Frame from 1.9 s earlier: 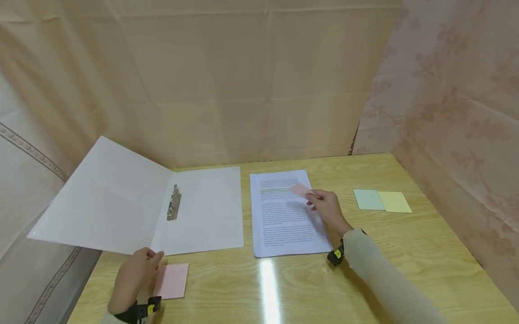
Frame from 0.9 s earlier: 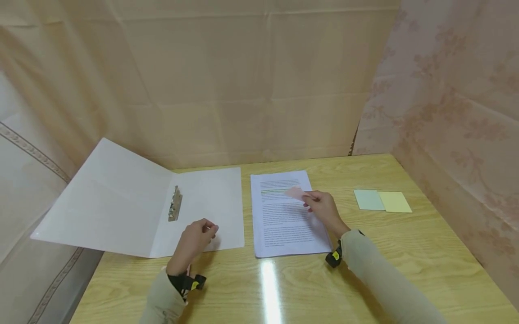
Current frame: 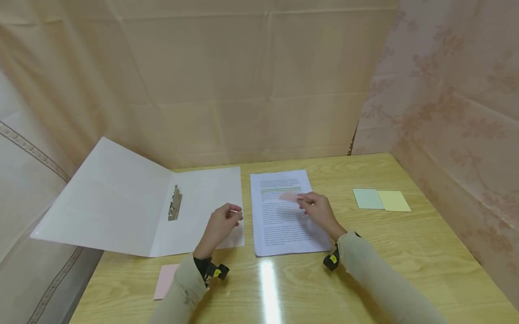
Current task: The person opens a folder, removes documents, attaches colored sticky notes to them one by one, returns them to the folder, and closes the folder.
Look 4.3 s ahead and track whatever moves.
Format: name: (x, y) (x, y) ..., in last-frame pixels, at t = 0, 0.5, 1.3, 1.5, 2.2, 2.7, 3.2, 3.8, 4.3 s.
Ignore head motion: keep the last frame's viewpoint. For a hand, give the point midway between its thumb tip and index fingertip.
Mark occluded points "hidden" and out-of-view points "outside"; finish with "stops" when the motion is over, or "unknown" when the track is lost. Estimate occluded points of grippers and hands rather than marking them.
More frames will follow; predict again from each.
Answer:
pink sticky note: (289, 196) (284, 200) (277, 206) (275, 211) (269, 221) (269, 224) (267, 223) (269, 222) hidden
left hand: (243, 211) (261, 202) (270, 204) (269, 207) (264, 218) (263, 223) (266, 221) (265, 225) unknown
right hand: (298, 199) (293, 203) (285, 208) (281, 211) (276, 219) (276, 225) (268, 220) (279, 221) unknown

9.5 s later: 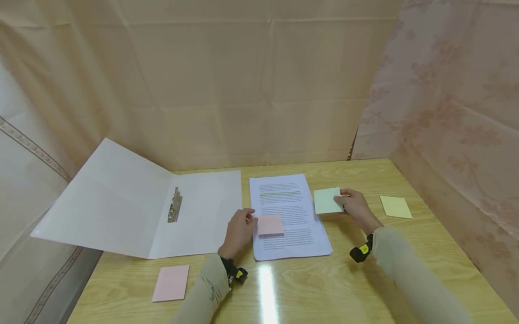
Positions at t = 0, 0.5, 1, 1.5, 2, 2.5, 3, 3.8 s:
green sticky note pad: (328, 201) (318, 203) (309, 208) (299, 214) (294, 216) (288, 217) (286, 220) hidden
left hand: (257, 215) (262, 213) (270, 215) (281, 216) stops
right hand: (337, 194) (327, 196) (318, 200) (308, 205) (303, 207) (294, 209) (285, 221) unknown

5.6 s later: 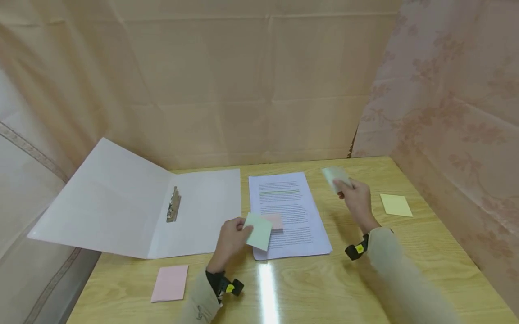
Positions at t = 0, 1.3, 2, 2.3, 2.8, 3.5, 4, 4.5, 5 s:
green sticky note pad: (258, 231) (221, 269) (214, 273) (207, 272) (200, 274) stops
green sticky note: (337, 179) (326, 198) (324, 203) (324, 204) (324, 205) (321, 204) (320, 203) (317, 204) (313, 204)
left hand: (252, 223) (218, 256) (208, 264) (200, 266) (191, 269) (207, 245) (218, 238) (230, 227) (245, 220)
right hand: (332, 184) (327, 202) (325, 207) (325, 208) (326, 209) (324, 208) (325, 208) (323, 207) (320, 206)

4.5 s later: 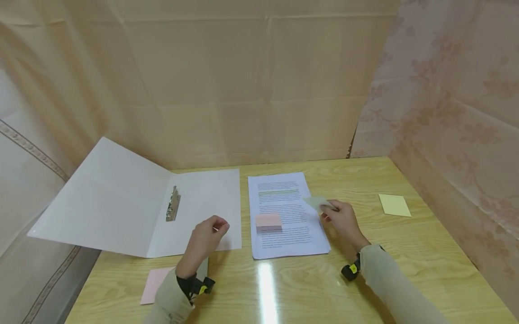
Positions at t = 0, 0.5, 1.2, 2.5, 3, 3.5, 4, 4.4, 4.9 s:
green sticky note: (315, 203) (311, 204) (307, 205) (294, 217) (293, 222) (294, 217) (296, 218) (297, 222) (296, 223)
left hand: (229, 226) (243, 219) (263, 217) (287, 216) (285, 215) (285, 214) (283, 214) (286, 223) (287, 225)
right hand: (322, 206) (318, 206) (314, 206) (298, 219) (300, 215) (302, 212) (305, 212) (304, 215) (304, 220)

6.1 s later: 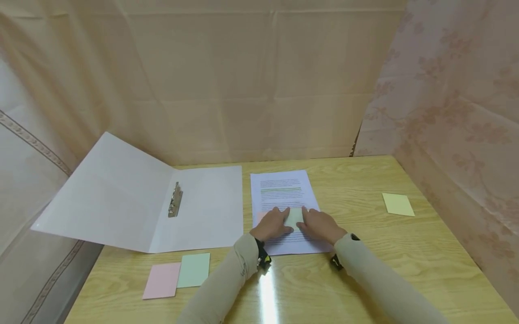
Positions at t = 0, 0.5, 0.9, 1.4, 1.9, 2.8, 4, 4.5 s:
pink sticky note: (261, 217) (261, 217) (261, 217) (261, 217) (261, 217) (261, 217) (272, 219) hidden
printed sheet with green highlighting: (288, 211) (288, 211) (288, 211) (288, 211) (288, 211) (288, 211) (288, 207) (274, 191)
left hand: (292, 219) (290, 222) (292, 235) (295, 249) (295, 246) (295, 245) (292, 230) (268, 217)
right hand: (302, 216) (308, 217) (310, 218) (311, 221) (311, 221) (291, 218) (326, 213) (311, 227)

